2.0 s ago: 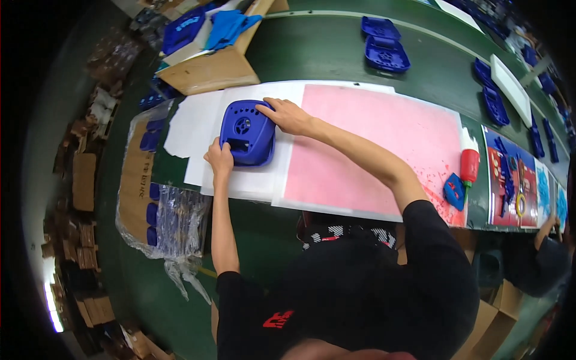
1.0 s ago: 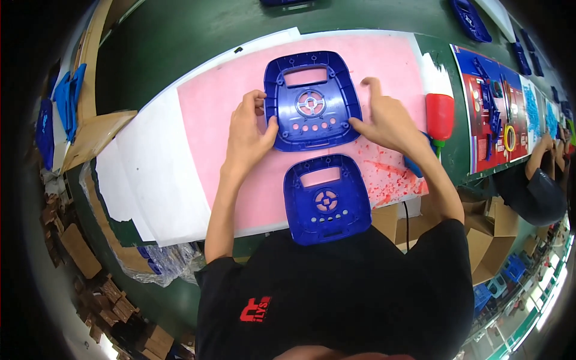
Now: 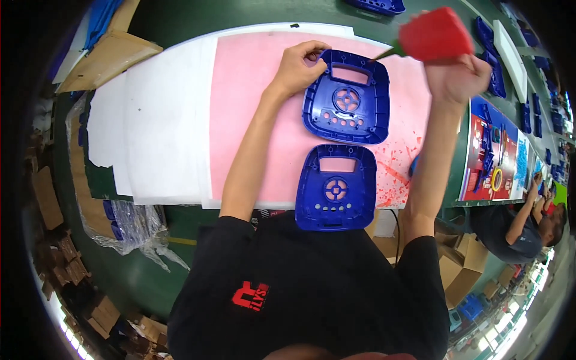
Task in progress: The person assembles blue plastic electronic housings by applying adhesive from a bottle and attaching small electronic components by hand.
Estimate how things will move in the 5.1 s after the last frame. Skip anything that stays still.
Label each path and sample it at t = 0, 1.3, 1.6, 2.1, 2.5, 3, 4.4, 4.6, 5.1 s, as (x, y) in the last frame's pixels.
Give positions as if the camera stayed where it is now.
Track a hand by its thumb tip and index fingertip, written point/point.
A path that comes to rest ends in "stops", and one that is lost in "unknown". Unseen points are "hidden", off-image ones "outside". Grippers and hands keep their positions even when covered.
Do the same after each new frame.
red glue bottle with green nozzle: (432, 37) (420, 60) (432, 66) (481, 223) (404, 166) (400, 169) (463, 147) (441, 126) (427, 126)
left hand: (327, 61)/(332, 48) (320, 62)/(328, 52) (324, 56)/(334, 47) (298, 132)/(304, 111) (307, 160)/(307, 141) (305, 163)/(305, 145) (295, 159)/(298, 143) stops
right hand: (486, 57)/(452, 15) (454, 67)/(425, 42) (458, 77)/(446, 54) (501, 229)/(505, 211) (445, 156)/(423, 144) (440, 162)/(416, 147) (467, 147)/(461, 118) (435, 125)/(446, 107) (470, 127)/(474, 118)

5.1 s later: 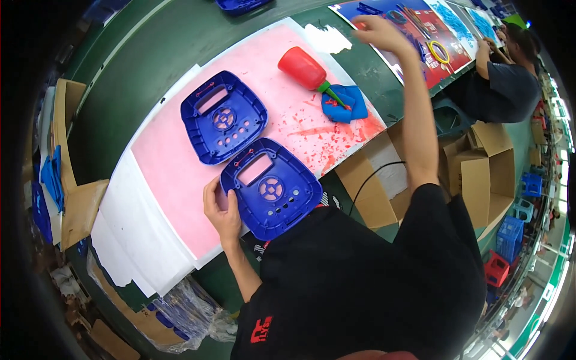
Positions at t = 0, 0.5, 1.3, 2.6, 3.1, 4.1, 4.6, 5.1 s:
small blue plastic handle insert: hidden hidden (188, 83) (206, 92) stops
left hand: (231, 190)/(221, 177) (233, 190)/(223, 177) (185, 86)/(185, 75) (197, 107)/(195, 96) (182, 104)/(175, 92) (243, 166)/(237, 158) (245, 168)/(241, 163) (243, 171)/(239, 169)
right hand: (354, 34)/(352, 25) (425, 61)/(411, 50) (205, 81)/(190, 77) (239, 63)/(217, 58) (365, 10)/(367, 4) (256, 152)/(243, 144) (274, 145)/(243, 144) (272, 160)/(244, 150)

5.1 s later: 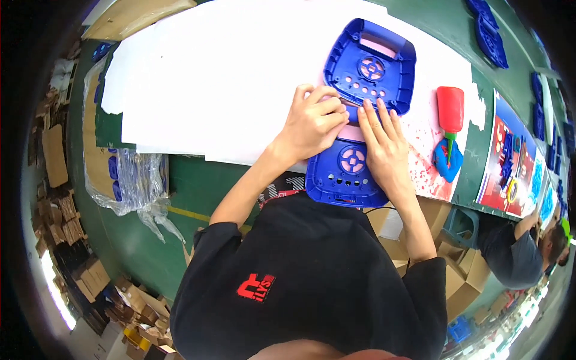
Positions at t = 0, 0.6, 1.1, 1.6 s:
blue plastic housing shell: (371, 67) (371, 67) outside outside
blue plastic housing shell: (351, 159) (355, 157) outside outside
small blue plastic handle insert: (383, 35) (383, 35) outside hidden
small blue plastic handle insert: (353, 115) (372, 117) outside outside
left hand: (344, 121)/(345, 117) (305, 205)/(315, 193) outside (285, 82)/(299, 79)
right hand: (371, 138)/(363, 107) (361, 214)/(349, 194) (386, 24)/(382, 18) (380, 150)/(371, 137)

